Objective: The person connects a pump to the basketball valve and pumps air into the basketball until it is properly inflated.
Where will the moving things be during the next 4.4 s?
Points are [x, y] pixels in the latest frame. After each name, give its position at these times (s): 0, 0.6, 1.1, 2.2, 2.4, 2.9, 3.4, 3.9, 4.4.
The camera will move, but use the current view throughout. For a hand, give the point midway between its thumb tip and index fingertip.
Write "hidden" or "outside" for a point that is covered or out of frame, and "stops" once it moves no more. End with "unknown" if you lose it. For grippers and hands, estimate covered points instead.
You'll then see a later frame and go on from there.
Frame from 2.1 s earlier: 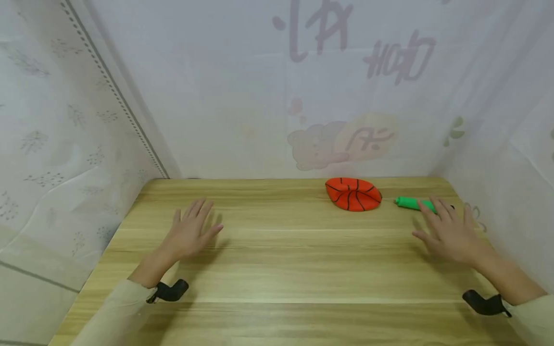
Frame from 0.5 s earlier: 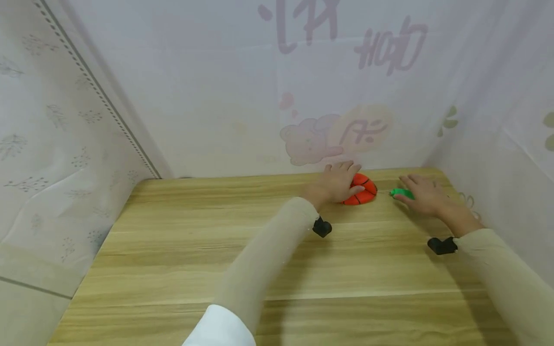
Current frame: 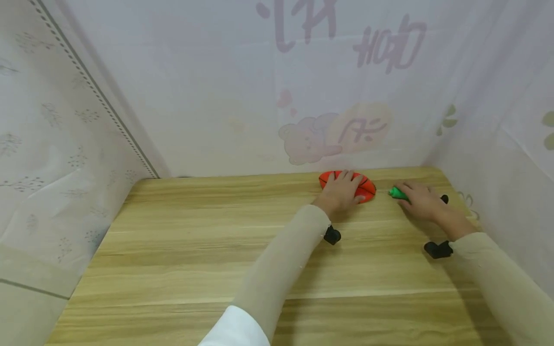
small orange basketball: [347, 187] [346, 190] [343, 194] [335, 194] [331, 191] [321, 195] [315, 199] [309, 202] [306, 203]
green hand pump with black plunger: [413, 195] [414, 196] [413, 196] [417, 196] [414, 195] [399, 196] [390, 199] [388, 206] [383, 207]
left hand: [359, 186] [357, 185] [352, 188] [334, 192] [331, 188] [330, 192] [331, 198] [326, 201] [324, 204]
right hand: [391, 193] [393, 195] [392, 195] [396, 192] [392, 192] [376, 192] [365, 198] [362, 204] [358, 208]

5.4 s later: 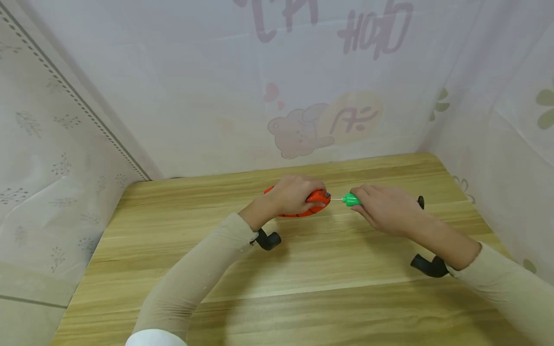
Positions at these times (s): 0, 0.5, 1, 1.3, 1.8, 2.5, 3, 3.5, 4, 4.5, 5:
small orange basketball: [298, 200] [297, 201] [296, 201] [297, 201] [296, 202] [297, 203] [297, 203] [295, 196] [273, 191] [254, 189] [249, 192]
green hand pump with black plunger: [371, 201] [368, 201] [366, 200] [365, 201] [365, 203] [360, 204] [357, 207] [357, 205] [335, 197] [310, 200] [299, 210]
left hand: [318, 201] [317, 201] [316, 201] [317, 201] [317, 203] [320, 205] [320, 207] [317, 201] [294, 195] [272, 194] [263, 199]
right hand: [348, 203] [346, 202] [342, 203] [342, 204] [341, 206] [337, 209] [334, 211] [340, 203] [347, 199] [336, 218] [322, 235]

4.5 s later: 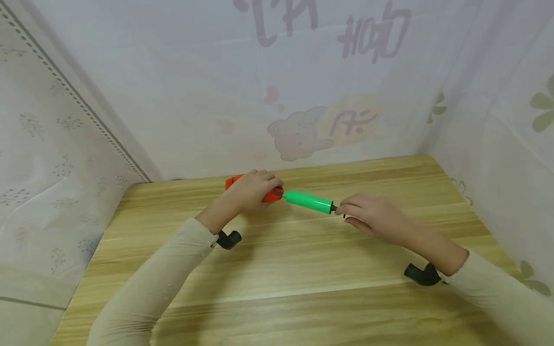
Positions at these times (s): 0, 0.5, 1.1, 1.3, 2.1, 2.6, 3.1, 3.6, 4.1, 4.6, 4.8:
small orange basketball: [254, 190] [249, 194] [247, 200] [244, 204] stops
green hand pump with black plunger: [309, 202] [298, 212] [299, 218] [298, 220] [298, 220] [296, 219] stops
left hand: [271, 195] [263, 200] [278, 206] [287, 210] [311, 225] [306, 225] [300, 222] stops
right hand: [335, 219] [321, 236] [322, 240] [321, 240] [319, 241] [322, 237] [345, 244] [355, 248] [335, 238] [318, 230] [320, 232]

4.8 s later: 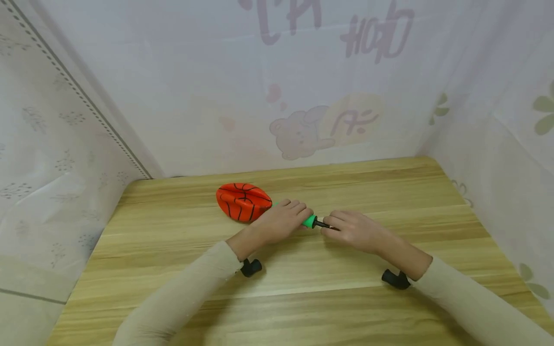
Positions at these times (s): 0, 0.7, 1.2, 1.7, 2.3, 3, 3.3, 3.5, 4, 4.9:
right hand: [320, 231] [351, 244] [357, 247] [335, 238] [318, 232] [331, 237] [352, 246] [357, 247] [339, 239] [325, 233]

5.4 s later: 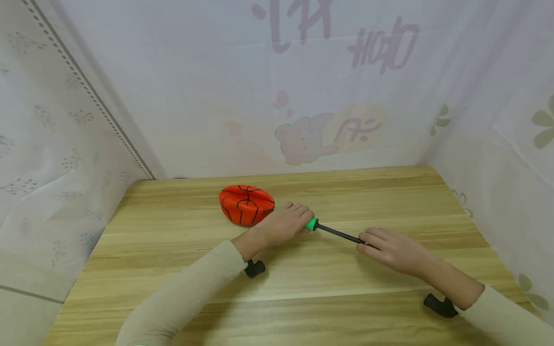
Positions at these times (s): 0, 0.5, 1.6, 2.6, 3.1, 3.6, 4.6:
right hand: [357, 248] [346, 244] [337, 244] [344, 246] [323, 237] [337, 245] [327, 241]

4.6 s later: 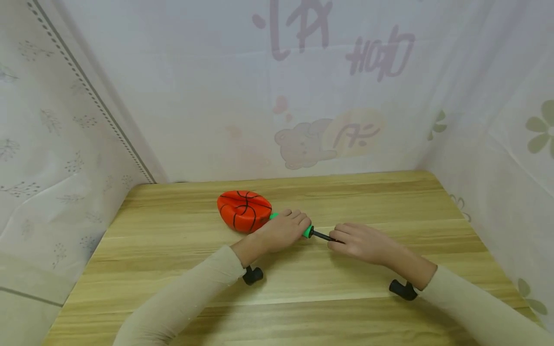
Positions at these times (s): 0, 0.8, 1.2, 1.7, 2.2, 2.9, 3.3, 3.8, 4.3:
right hand: [326, 244] [342, 255] [349, 257] [325, 245] [322, 244] [348, 254] [325, 248] [317, 245] [346, 255]

